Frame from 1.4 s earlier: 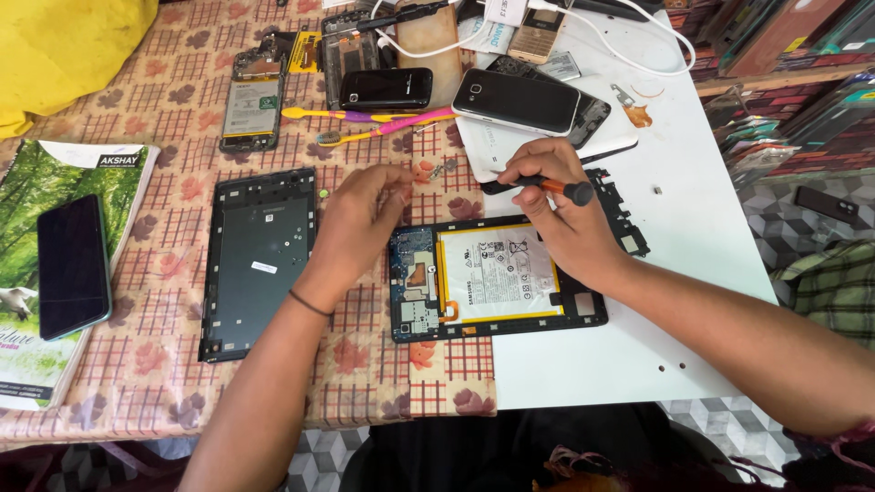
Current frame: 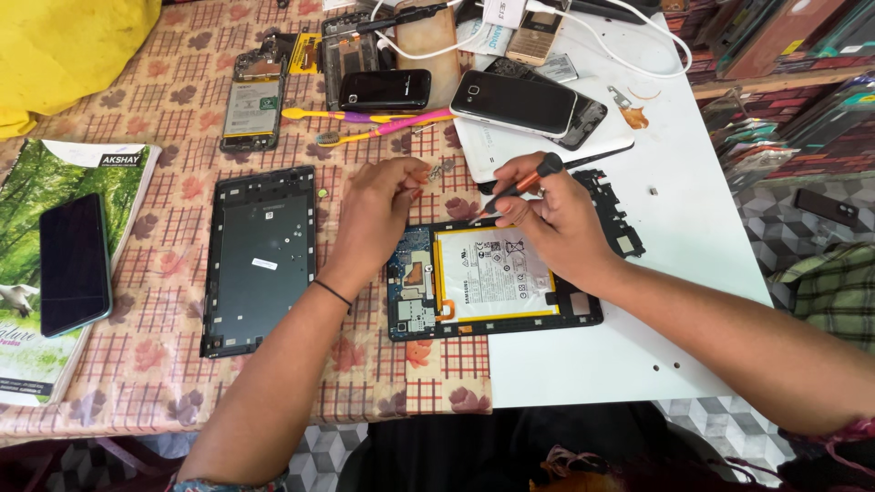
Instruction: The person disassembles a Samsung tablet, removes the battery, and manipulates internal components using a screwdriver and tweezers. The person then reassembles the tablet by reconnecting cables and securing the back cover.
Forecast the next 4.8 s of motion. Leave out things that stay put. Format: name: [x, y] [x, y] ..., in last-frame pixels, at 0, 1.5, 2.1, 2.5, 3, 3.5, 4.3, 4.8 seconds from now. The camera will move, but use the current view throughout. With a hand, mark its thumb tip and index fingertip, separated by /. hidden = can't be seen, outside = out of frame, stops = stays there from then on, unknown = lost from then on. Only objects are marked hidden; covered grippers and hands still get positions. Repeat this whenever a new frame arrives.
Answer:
orange and black precision screwdriver: [522, 184] [528, 242] [528, 242] [518, 246] [517, 267] [515, 270] [508, 234] [492, 211]
left hand: [409, 192]/[422, 170] [454, 223]/[462, 221] [456, 225]/[464, 224] [457, 227]/[463, 225] [457, 228]/[466, 222] [456, 226]/[470, 219] [430, 208]/[432, 194] [430, 220]/[427, 210]
right hand: [499, 202]/[502, 175] [525, 244]/[546, 238] [527, 245]/[546, 237] [513, 252]/[526, 251] [505, 273]/[515, 267] [491, 274]/[516, 278] [506, 249]/[529, 197] [488, 228]/[504, 158]

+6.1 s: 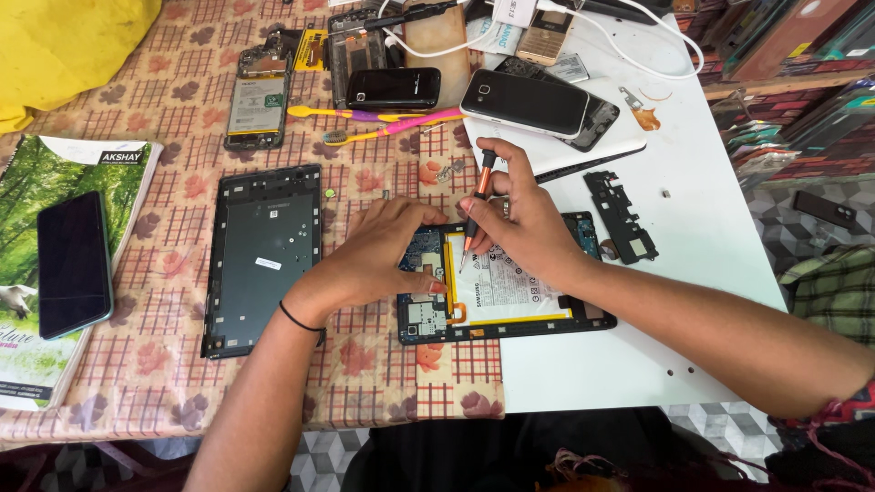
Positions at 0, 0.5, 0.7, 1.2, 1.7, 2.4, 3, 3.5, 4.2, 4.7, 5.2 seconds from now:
orange and black precision screwdriver: [479, 198] [478, 199] [479, 197] [446, 227] [463, 234] [443, 235] [441, 236] [442, 234] [470, 200] [458, 212] [456, 214]
right hand: [466, 205]/[480, 143] [466, 206]/[481, 144] [466, 204]/[481, 142] [457, 257]/[441, 240] [472, 285]/[466, 276] [447, 270]/[442, 268] [452, 273]/[439, 270] [451, 268]/[440, 266] [461, 233]/[482, 136] [454, 237]/[458, 161] [448, 241]/[453, 166]

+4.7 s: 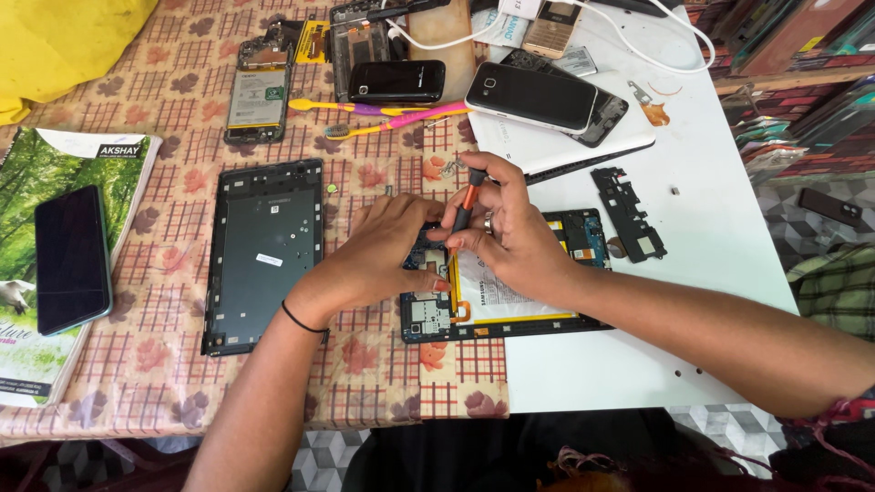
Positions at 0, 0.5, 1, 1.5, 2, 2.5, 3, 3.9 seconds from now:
orange and black precision screwdriver: [465, 209] [462, 211] [454, 224] [450, 227] [438, 237] [431, 241] [443, 244] [453, 241]
right hand: [460, 234]/[465, 157] [454, 239]/[460, 162] [457, 243]/[448, 178] [453, 242]/[439, 186] [450, 260]/[434, 225] [442, 262]/[429, 226] [432, 271]/[426, 224] [443, 266]/[443, 214]

